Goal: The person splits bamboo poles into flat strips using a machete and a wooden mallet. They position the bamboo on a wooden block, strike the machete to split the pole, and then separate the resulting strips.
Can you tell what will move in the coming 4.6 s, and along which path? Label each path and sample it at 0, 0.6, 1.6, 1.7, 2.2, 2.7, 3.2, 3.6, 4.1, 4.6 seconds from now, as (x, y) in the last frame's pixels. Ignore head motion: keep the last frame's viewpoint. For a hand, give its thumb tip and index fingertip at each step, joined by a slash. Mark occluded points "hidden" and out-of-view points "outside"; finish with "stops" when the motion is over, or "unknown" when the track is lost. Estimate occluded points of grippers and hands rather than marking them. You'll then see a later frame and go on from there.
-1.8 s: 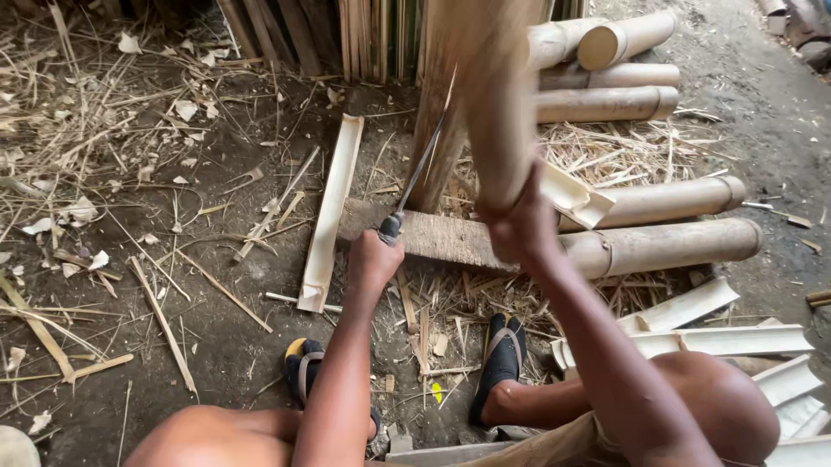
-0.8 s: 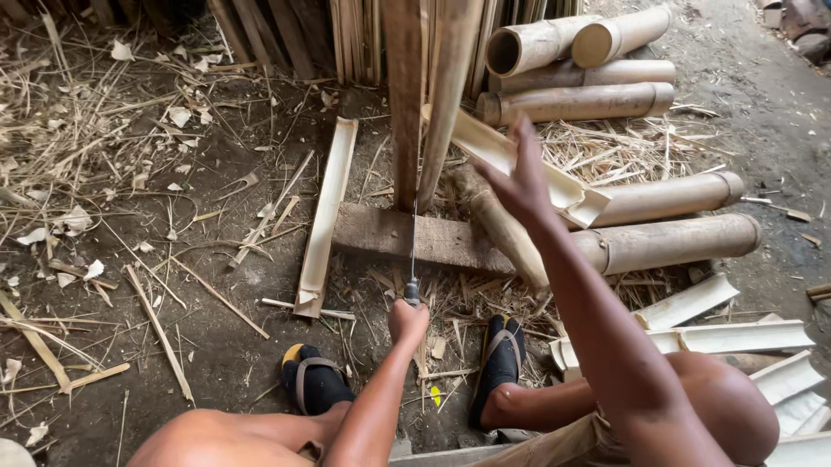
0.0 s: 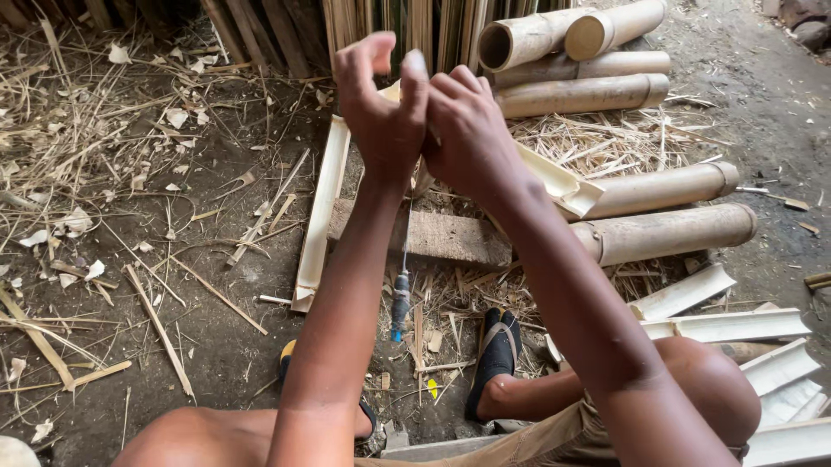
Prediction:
machete: (404, 266) (404, 266) (404, 266) (404, 266) (404, 266) (404, 266) (451, 233) (463, 224) (464, 136) (291, 301)
split bamboo piece: (418, 143) (480, 174) (396, 249) (392, 257) (333, 208) (295, 195) (303, 201) stops
bamboo half section: (552, 179) (552, 179) (552, 179) (552, 179) (552, 179) (552, 179) (531, 128) (564, 105) (531, 123) (480, 238)
left hand: (404, 66)/(381, 43) (226, 128)/(190, 117) (373, 227)/(412, 245) (375, 233)/(409, 245) (355, 244)/(336, 239) (332, 262)/(319, 254) (438, 323)/(406, 318) (414, 308)/(409, 313) (381, 212)/(366, 213) (349, 239)/(341, 229)
right hand: (427, 125)/(420, 108) (564, 168)/(581, 144) (417, 272)/(410, 255) (390, 307)/(395, 278) (374, 306)/(377, 274) (436, 253)/(431, 244) (577, 205)/(586, 197) (561, 198)/(556, 188) (472, 110)/(489, 124) (458, 265)/(475, 246)

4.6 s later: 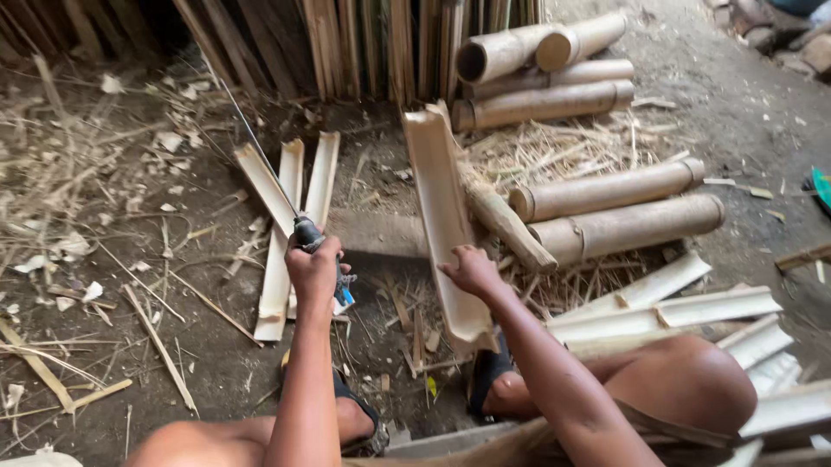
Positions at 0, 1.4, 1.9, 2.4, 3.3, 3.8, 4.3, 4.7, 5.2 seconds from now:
machete: hidden (392, 240) (358, 262) hidden hidden (502, 136) (509, 134) (501, 118) (590, 109)
wooden mallet club: (504, 218) (504, 218) (504, 218) (504, 218) (504, 218) (504, 218) (504, 218) (487, 185) (502, 165)
bamboo half section: (448, 227) (411, 196) (410, 203) (433, 131) (415, 140) (413, 132) (412, 129) (422, 116) (424, 110)
left hand: (336, 242)/(328, 234) (402, 299)/(396, 300) (392, 286)/(389, 287) (367, 244)/(363, 250) (425, 260)/(417, 252) (438, 260)/(430, 248) (433, 261)/(423, 249) (429, 247)/(418, 251) (430, 227)/(422, 225)
right hand: (441, 266)/(455, 247) (419, 290)/(430, 254) (426, 289)/(411, 251) (444, 153)/(446, 117) (442, 101)/(451, 37) (442, 88)/(449, 32) (446, 93)/(449, 29) (480, 202)/(517, 176) (490, 208)/(509, 199)

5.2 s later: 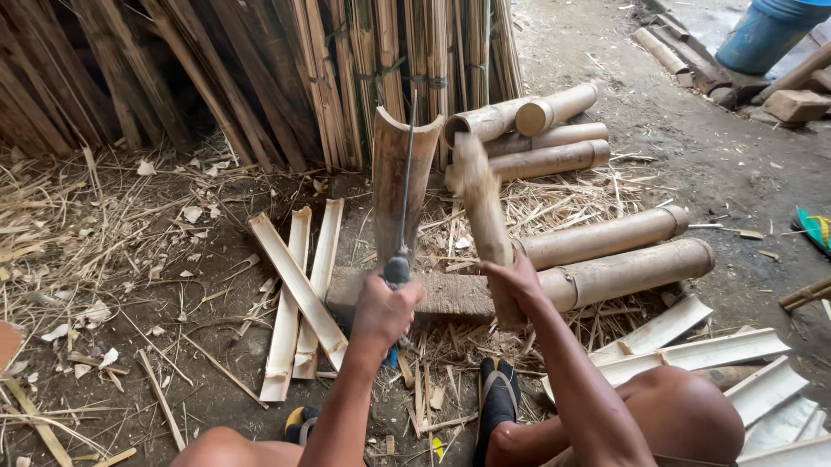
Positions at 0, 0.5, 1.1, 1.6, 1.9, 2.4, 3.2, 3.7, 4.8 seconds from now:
machete: (405, 214) (403, 266) (398, 224) (387, 254) (394, 232) (373, 236) (363, 288) hidden (387, 291)
wooden mallet club: (487, 227) (433, 135) (402, 108) (393, 162) (499, 142) (386, 186) (359, 215) (373, 263) (425, 198)
bamboo half section: (404, 184) (402, 188) (401, 168) (411, 203) (420, 185) (420, 131) (419, 119) (431, 173) (457, 171)
left hand: (415, 290)/(408, 288) (414, 278)/(408, 272) (411, 268)/(401, 270) (401, 270)/(395, 274) (397, 283)/(393, 290) (388, 282)/(380, 295) (378, 320)/(373, 329) (378, 347)/(369, 353) (386, 361)/(377, 370)
right hand: (480, 268)/(500, 258) (496, 242)/(517, 172) (456, 139)/(486, 29) (478, 203)/(495, 136) (490, 199)/(530, 115) (447, 273)/(462, 225) (416, 301)/(426, 261) (430, 345)/(440, 301) (454, 147)/(494, 146)

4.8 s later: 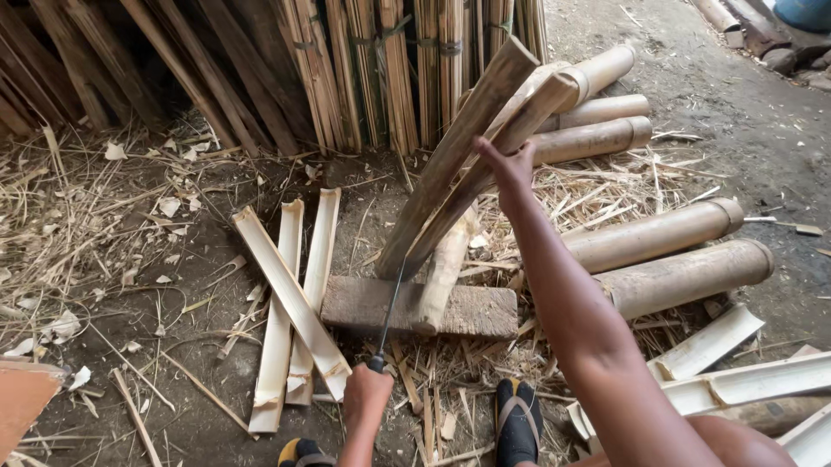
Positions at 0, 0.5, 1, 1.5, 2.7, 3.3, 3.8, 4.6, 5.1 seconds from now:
machete: (390, 318) outside outside outside outside (380, 315) (405, 287) stops
bamboo half section: (474, 162) (428, 252) (424, 285) (409, 281) (300, 282) (281, 304) (286, 280) (279, 291) (277, 299)
bunch of bamboo strips: (293, 305) (293, 305) (293, 305) (293, 305) (293, 305) (293, 305) (268, 302) (275, 296) (266, 306)
left hand: (386, 377)/(377, 385) (387, 319)/(335, 284) (429, 321)/(361, 292) (375, 316)/(334, 306) (288, 404)/(294, 408) (292, 367)/(286, 367) (290, 339)/(284, 341) (294, 352)/(269, 352) (287, 335)/(280, 352)
right hand: (475, 143)/(523, 139) (399, 271)/(418, 236) (417, 320)/(476, 272) (428, 304)/(465, 287) (344, 410)/(352, 378) (373, 351)/(396, 339) (318, 348)/(334, 341) (294, 371)/(331, 351) (293, 353)/(315, 347)

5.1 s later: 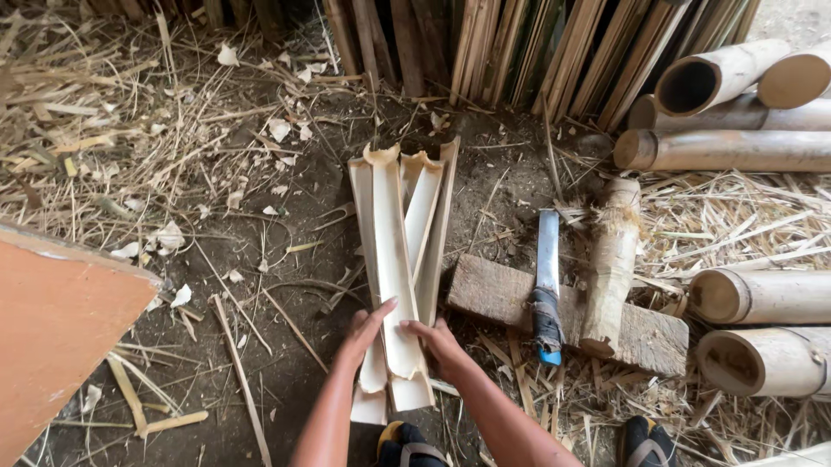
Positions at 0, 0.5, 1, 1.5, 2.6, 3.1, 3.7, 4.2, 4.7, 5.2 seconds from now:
whole bamboo tube: (766, 362) (766, 362) (766, 362) (766, 362) (766, 362) (766, 362) (805, 371) (695, 286) (478, 265) (478, 262)
bamboo half section: (392, 259) (487, 183) outside outside outside outside stops
bunch of bamboo strips: (400, 275) (532, 213) outside outside outside outside stops
left hand: (395, 301)/(376, 312) (482, 279)/(472, 257) (802, 355)/(775, 319) outside outside (731, 371)/(706, 357) (824, 435)/(819, 439) outside/(813, 461) (514, 309)/(489, 304) (521, 287)/(496, 290)
right hand: (403, 325)/(419, 320) (508, 296)/(509, 259) outside/(828, 339) outside outside (786, 436)/(779, 425) outside/(797, 397) outside/(716, 300) (563, 268)/(562, 274) (520, 334)/(519, 326)

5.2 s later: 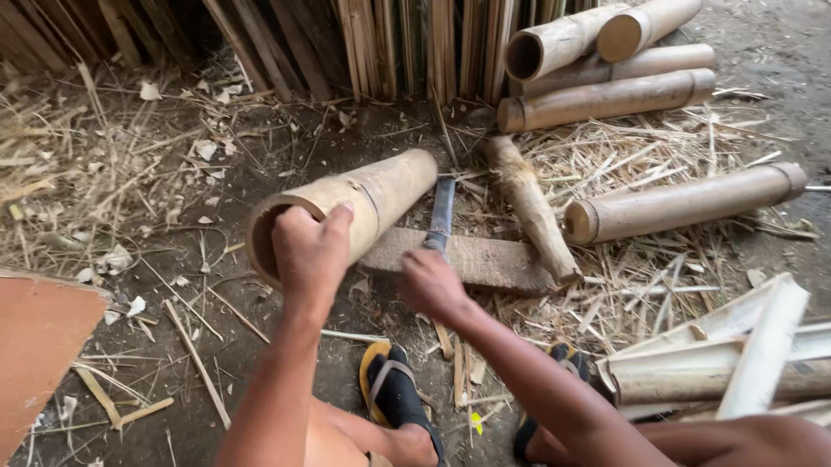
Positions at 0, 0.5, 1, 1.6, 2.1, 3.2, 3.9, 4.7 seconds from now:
machete: (440, 221) (440, 221) (453, 235) (439, 172) (438, 166) (414, 171) (433, 179) (493, 236)
wooden block: (467, 262) (457, 269) (456, 289) stops
whole bamboo tube: (344, 214) (333, 217) (337, 227) (419, 251) (410, 280) (424, 284) (424, 274) (409, 273)
left hand: (343, 212)/(338, 221) (348, 239)/(332, 257) (367, 253)/(341, 236) (428, 277)/(407, 263) (423, 308)/(401, 293) (445, 317)/(426, 308) (438, 315)/(428, 303) (424, 304)/(403, 298)
right hand: (419, 276)/(420, 272) (386, 300)/(385, 246) (456, 272)/(464, 272) (492, 303)/(501, 279) (488, 329)/(506, 306) (483, 308)/(492, 293) (487, 302)/(493, 285) (503, 293)/(507, 289)

